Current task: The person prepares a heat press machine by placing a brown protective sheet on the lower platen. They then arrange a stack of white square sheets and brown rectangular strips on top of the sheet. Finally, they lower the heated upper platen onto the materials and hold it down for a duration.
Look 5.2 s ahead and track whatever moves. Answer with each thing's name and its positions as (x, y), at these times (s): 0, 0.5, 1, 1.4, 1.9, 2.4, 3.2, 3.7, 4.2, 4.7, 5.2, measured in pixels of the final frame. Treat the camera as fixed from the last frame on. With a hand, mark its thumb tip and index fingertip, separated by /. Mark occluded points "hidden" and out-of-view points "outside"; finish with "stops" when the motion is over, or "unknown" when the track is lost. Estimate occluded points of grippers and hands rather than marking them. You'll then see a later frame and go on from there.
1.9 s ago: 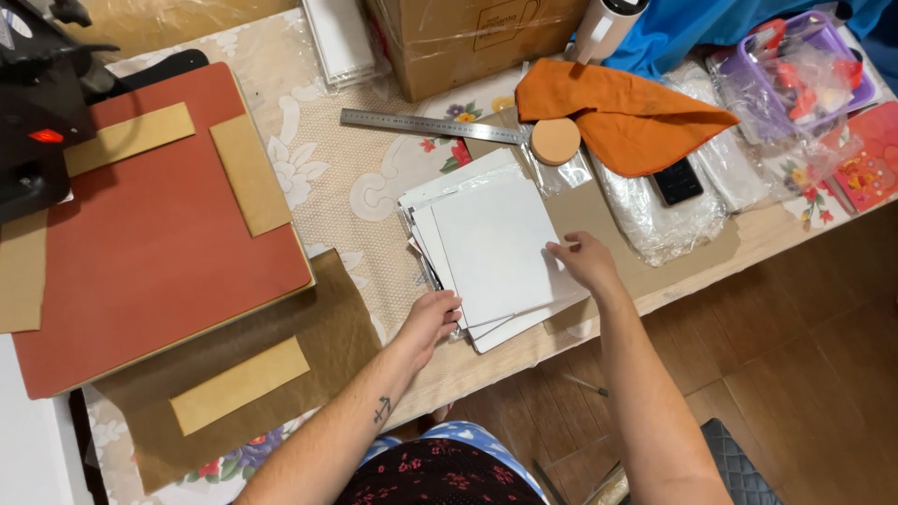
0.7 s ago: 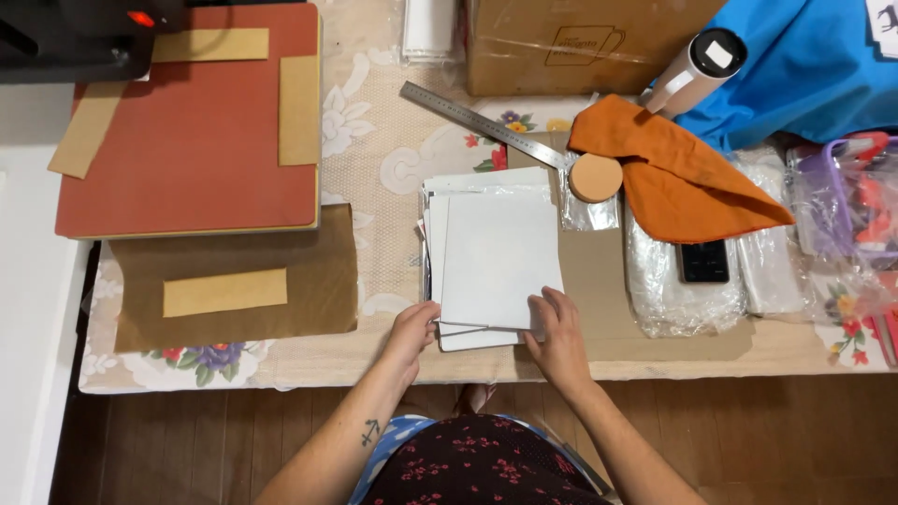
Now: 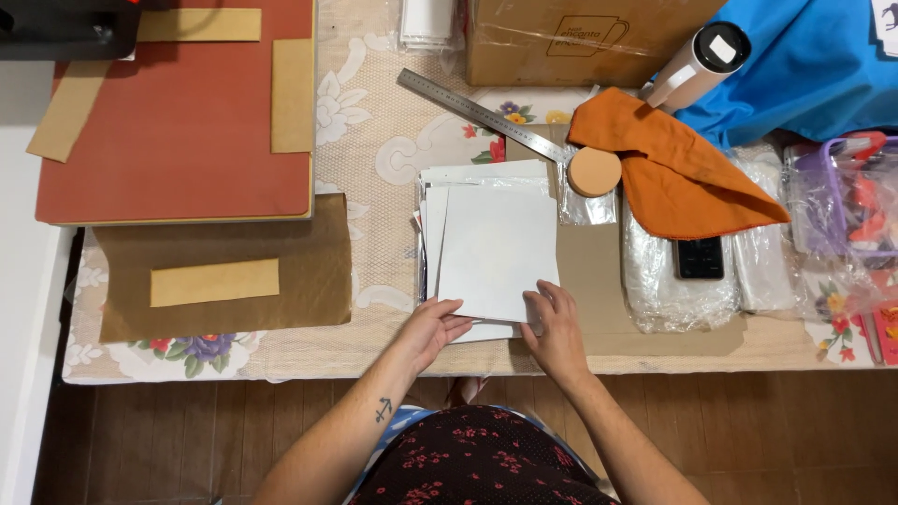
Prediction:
white square sheet stack: (498, 254) (500, 253) (503, 242) (503, 244) (501, 243) (499, 243) (484, 253) (475, 245) (460, 228) (387, 214) (362, 215)
left hand: (458, 303)/(459, 298) (464, 304)/(465, 295) (464, 320)/(467, 294) (502, 317)/(495, 297) (501, 302)/(497, 295) (486, 302)/(485, 307) (466, 299)/(464, 309) (461, 313)/(457, 314) (436, 307)/(426, 291) (302, 264)/(298, 248) (280, 264)/(277, 270)
right hand: (524, 325)/(527, 294) (519, 322)/(522, 295) (508, 305)/(504, 296) (511, 301)/(505, 295) (508, 297)/(504, 295) (499, 305)/(495, 300) (549, 251)/(534, 274) (519, 261)/(521, 227) (513, 251)/(524, 223) (444, 234)/(450, 198) (414, 229)/(414, 194)

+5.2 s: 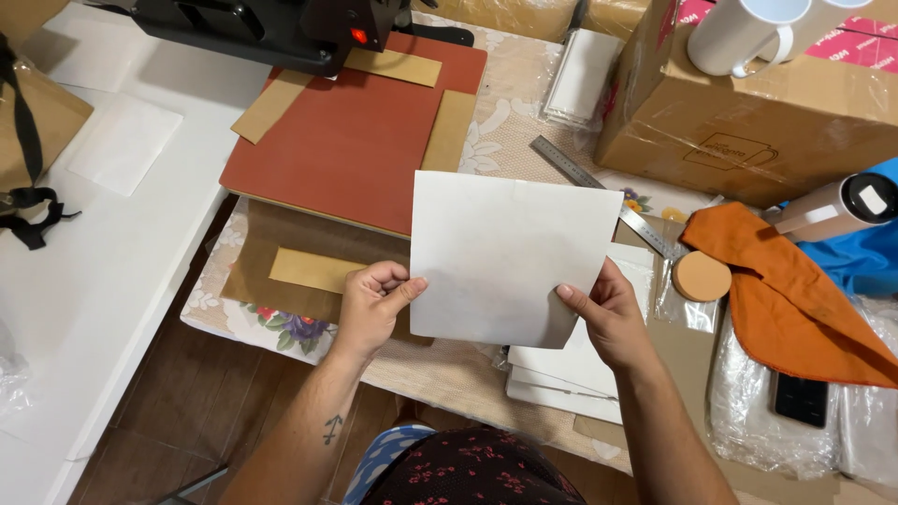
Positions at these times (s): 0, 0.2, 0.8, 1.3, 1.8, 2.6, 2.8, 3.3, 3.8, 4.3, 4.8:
white square sheet stack: (507, 260) (488, 257) (359, 214) (336, 172) (329, 160) (340, 154) (341, 149) (348, 137) (355, 116) stops
left hand: (421, 280)/(416, 284) (406, 274)/(405, 270) (295, 220)/(300, 216) (305, 225)/(316, 229) (290, 220)/(297, 220) (278, 196)/(265, 183) (282, 194)/(269, 178) (283, 171)/(276, 174) (290, 150)/(286, 157) (299, 150)/(291, 154) (303, 153)/(294, 154)
right hand: (554, 287)/(561, 256) (540, 278)/(542, 244) (418, 211)/(422, 191) (351, 130)/(345, 106) (384, 166)/(395, 159) (381, 224)/(395, 220) (378, 215)/(397, 211) (389, 208)/(401, 208) (397, 184)/(409, 186) (397, 179)/(410, 182) (394, 177)/(407, 179)

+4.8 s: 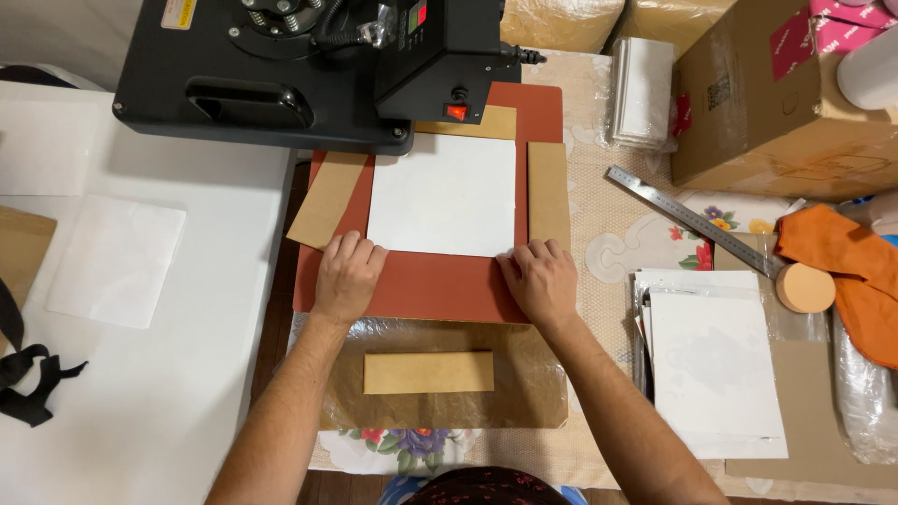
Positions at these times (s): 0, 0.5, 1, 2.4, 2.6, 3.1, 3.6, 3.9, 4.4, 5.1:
brown rectangular strip: (428, 372) (428, 372) (428, 372) (428, 372) (431, 368) (429, 364) (431, 347) (442, 292) (440, 277) (437, 276)
brown rectangular strip: (327, 198) (334, 194) (347, 191) (347, 201) stops
brown rectangular strip: (549, 199) (551, 197) (544, 197) (531, 205) stops
left hand: (384, 253)/(374, 255) (339, 245)/(313, 220) (360, 247)/(334, 228) (357, 376)/(362, 374) (367, 378)/(363, 369) (383, 385)/(367, 364) (363, 387)/(346, 343) (381, 315)/(365, 286) (388, 298)/(365, 269) (388, 302)/(359, 274)
right hand: (503, 262)/(520, 263) (543, 253)/(563, 230) (529, 249)/(558, 220) (515, 382)/(503, 375) (507, 377)/(499, 376) (492, 377)/(493, 367) (525, 373)/(520, 349) (527, 302)/(523, 293) (522, 291)/(519, 282) (514, 297)/(513, 284)

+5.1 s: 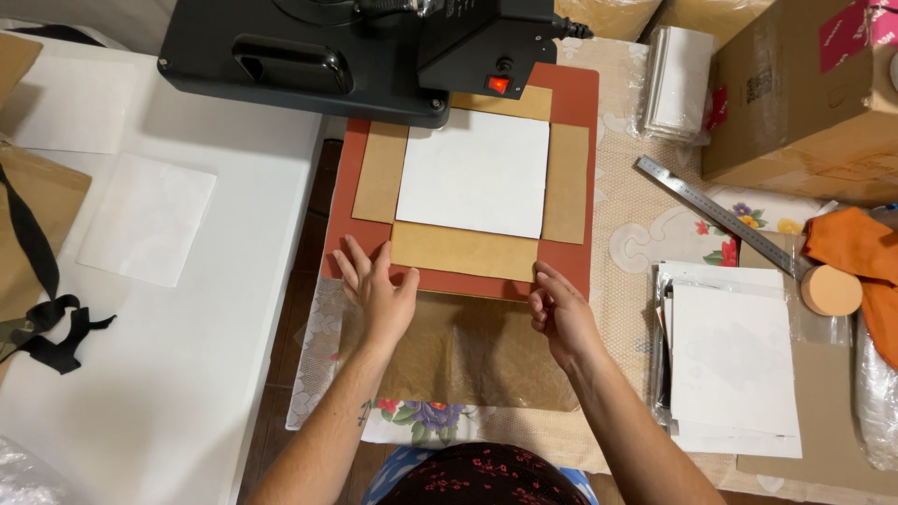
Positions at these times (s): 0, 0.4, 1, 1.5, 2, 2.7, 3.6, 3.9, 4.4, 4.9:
brown rectangular strip: (565, 184) (566, 185) (567, 183) (565, 161) stops
glossy brown protective sheet: (460, 345) (460, 345) (460, 345) (460, 345) (467, 361) (496, 407) (450, 280) (456, 259) (459, 235) (461, 206)
left hand: (415, 275)/(386, 245) (389, 219)/(351, 204) (390, 215)/(358, 202) (326, 403)/(350, 368) (337, 398)/(357, 364) (359, 392)/(369, 385) (305, 186)/(302, 182) (333, 227)/(320, 212) (340, 170)/(325, 158) (340, 164)/(328, 161)
right hand: (542, 275)/(540, 264) (583, 240)/(590, 230) (578, 237)/(586, 227) (570, 417)/(565, 380) (583, 423)/(568, 392) (592, 427)/(589, 381) (623, 238)/(628, 238) (601, 206)/(603, 208) (597, 153)/(599, 156) (596, 142)/(599, 146)

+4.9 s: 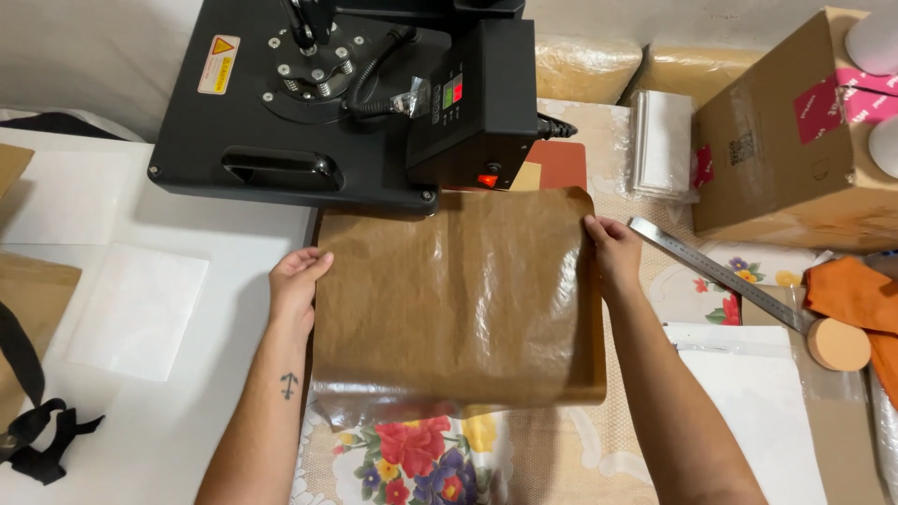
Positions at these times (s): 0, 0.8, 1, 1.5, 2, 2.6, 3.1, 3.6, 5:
brown rectangular strip: (525, 178) (480, 187) (481, 187) (481, 190) (502, 182) (502, 182) hidden hidden hidden
glossy brown protective sheet: (456, 304) (451, 321) (452, 322) (452, 324) (456, 322) (456, 304) (456, 289) (456, 291) (458, 271)
left hand: (331, 253)/(319, 249) (318, 296)/(312, 288) (314, 302)/(309, 296) (309, 307)/(306, 301) (312, 292)/(309, 288) (325, 255)/(316, 246) (323, 238)/(316, 231) (316, 224)/(314, 224) (315, 371)/(315, 362)
right hand: (588, 215)/(591, 217) (513, 168)/(510, 157) (514, 169)/(511, 145) (506, 172)/(503, 149) (584, 250)/(603, 244) (586, 239)/(591, 235) (582, 214)/(590, 210) (604, 223)/(605, 228) (593, 384)/(588, 389)

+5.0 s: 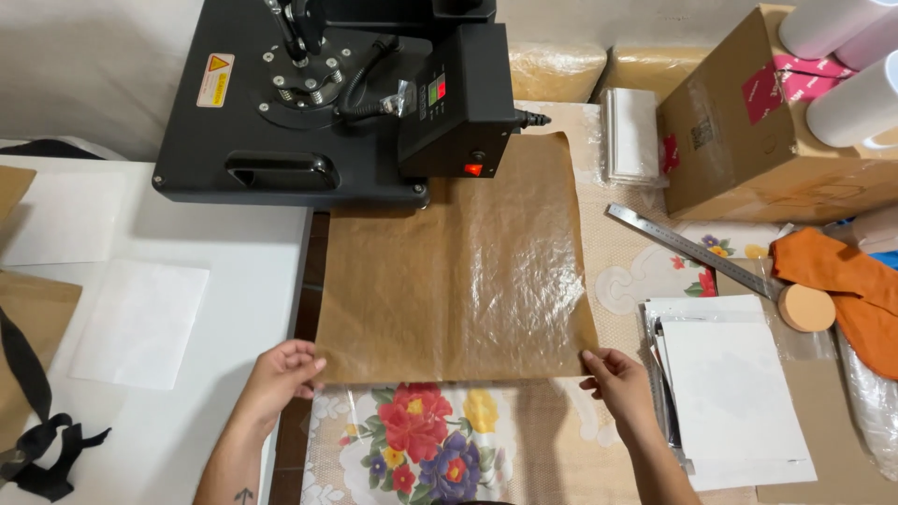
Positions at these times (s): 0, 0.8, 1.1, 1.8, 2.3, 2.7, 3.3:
black heat press upper platen: (303, 100) (303, 100) (303, 100) (304, 105) (317, 171) (394, 222) (455, 235)
left hand: (323, 364)/(322, 356) (326, 357)/(319, 352) (306, 362)/(309, 360) (123, 498)/(128, 488) (212, 177)/(209, 173) (300, 137)/(273, 114) (335, 184)/(319, 164)
right hand: (585, 355)/(580, 361) (584, 350)/(589, 348) (495, 310)/(514, 290) (230, 180)/(255, 161) (305, 270)/(343, 241) (485, 284)/(496, 250) (569, 239)/(585, 181)

